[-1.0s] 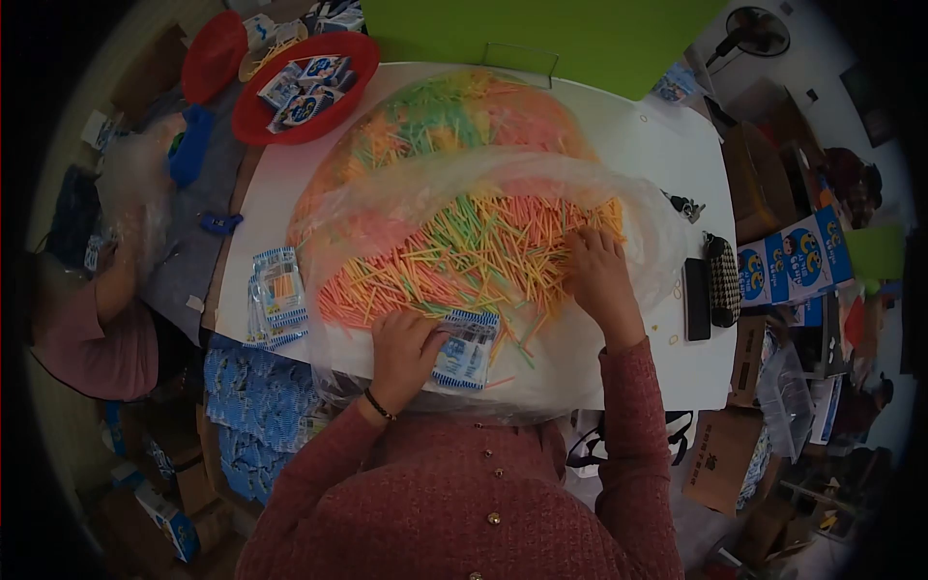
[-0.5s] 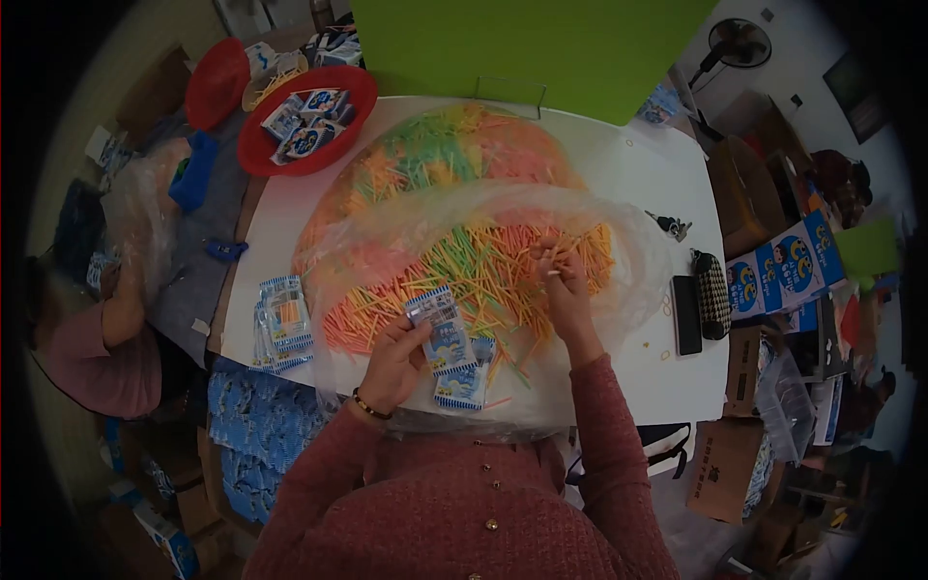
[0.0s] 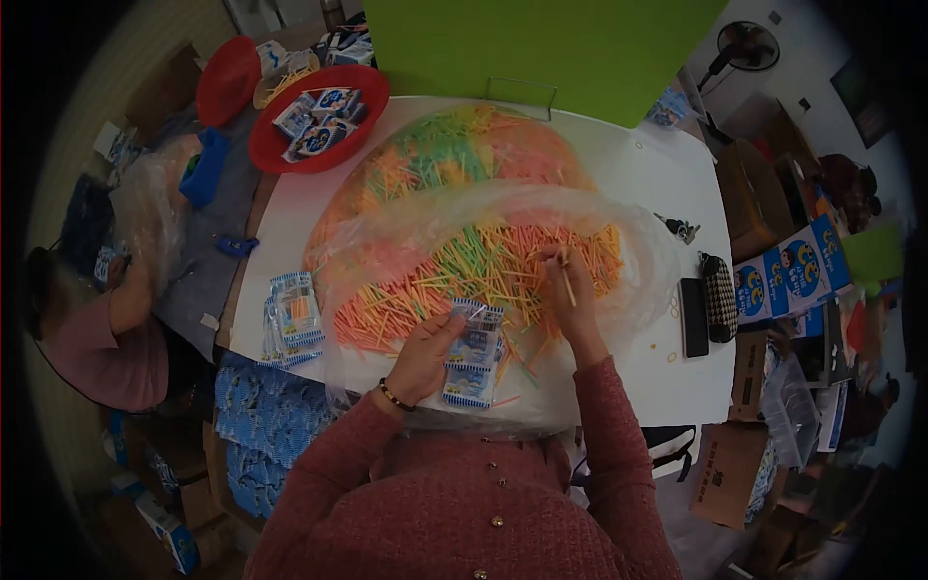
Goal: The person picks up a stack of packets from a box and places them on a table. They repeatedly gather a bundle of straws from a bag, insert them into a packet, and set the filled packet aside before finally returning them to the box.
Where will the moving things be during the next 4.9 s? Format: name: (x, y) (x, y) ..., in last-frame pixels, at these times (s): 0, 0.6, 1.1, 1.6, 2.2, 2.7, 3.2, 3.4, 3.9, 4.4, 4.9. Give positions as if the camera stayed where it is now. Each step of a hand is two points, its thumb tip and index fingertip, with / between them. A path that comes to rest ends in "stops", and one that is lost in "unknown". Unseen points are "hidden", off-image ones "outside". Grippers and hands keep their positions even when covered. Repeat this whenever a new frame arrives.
blue and clear plastic packet: (476, 335) (472, 326) (461, 319) (479, 318) (469, 314) (470, 309) (478, 319) (487, 308) (460, 293) (486, 314) (489, 313)
small bundle of colored straws: (566, 278) (571, 270) (575, 263) (566, 266) (562, 266) (496, 273) (492, 287) (522, 262) (524, 269) (528, 283) (526, 283)
left hand: (456, 318)/(475, 316) (458, 324)/(475, 317) (444, 312)/(460, 307) (464, 314)/(473, 310) (465, 313)/(467, 315) (467, 322)/(471, 317) (470, 325)/(476, 319) (475, 316)/(481, 306) (454, 293)/(463, 290) (478, 320)/(485, 311) (478, 321)/(487, 309)
right hand: (559, 259)/(549, 253) (538, 279)/(550, 278) (550, 270)/(550, 260) (572, 257)/(555, 255) (568, 261)/(553, 258) (495, 289)/(485, 296) (500, 290)/(478, 303) (519, 272)/(491, 267) (530, 269)/(527, 260) (531, 277)/(521, 283) (532, 271)/(520, 270)

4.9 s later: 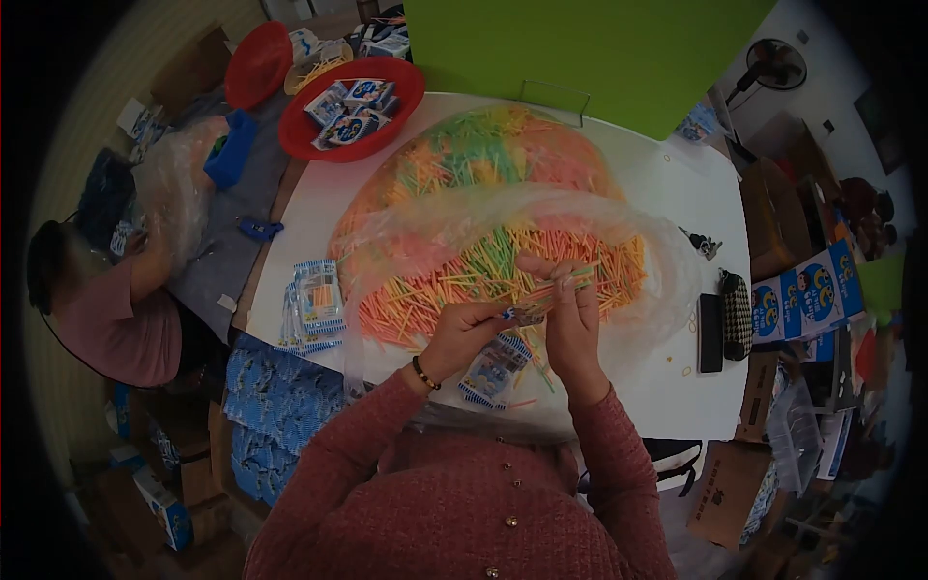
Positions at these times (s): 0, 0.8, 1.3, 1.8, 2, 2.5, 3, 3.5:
blue and clear plastic packet: (515, 315) (512, 305) (512, 287) (476, 314) (369, 343) (321, 297) hidden hidden
small bundle of colored straws: (557, 287) (538, 297) hidden hidden hidden hidden hidden hidden
stack of filled blue packets: (312, 306) (312, 306) (312, 306) (312, 306) (312, 306) (314, 308) (309, 325) (286, 313)
left hand: (504, 322)/(513, 311) (505, 317)/(518, 308) (512, 304)/(517, 259) (472, 322)/(468, 310) (371, 318)/(360, 295) (293, 289)/(274, 294) (317, 345)/(292, 312) (292, 334)/(263, 296)
right hand: (563, 276)/(552, 274) (526, 304)/(516, 287) (536, 292)/(544, 277) (501, 322)/(505, 313) (490, 325)/(493, 317) (333, 303)/(341, 288) (327, 328)/(303, 283) (303, 334)/(284, 283)

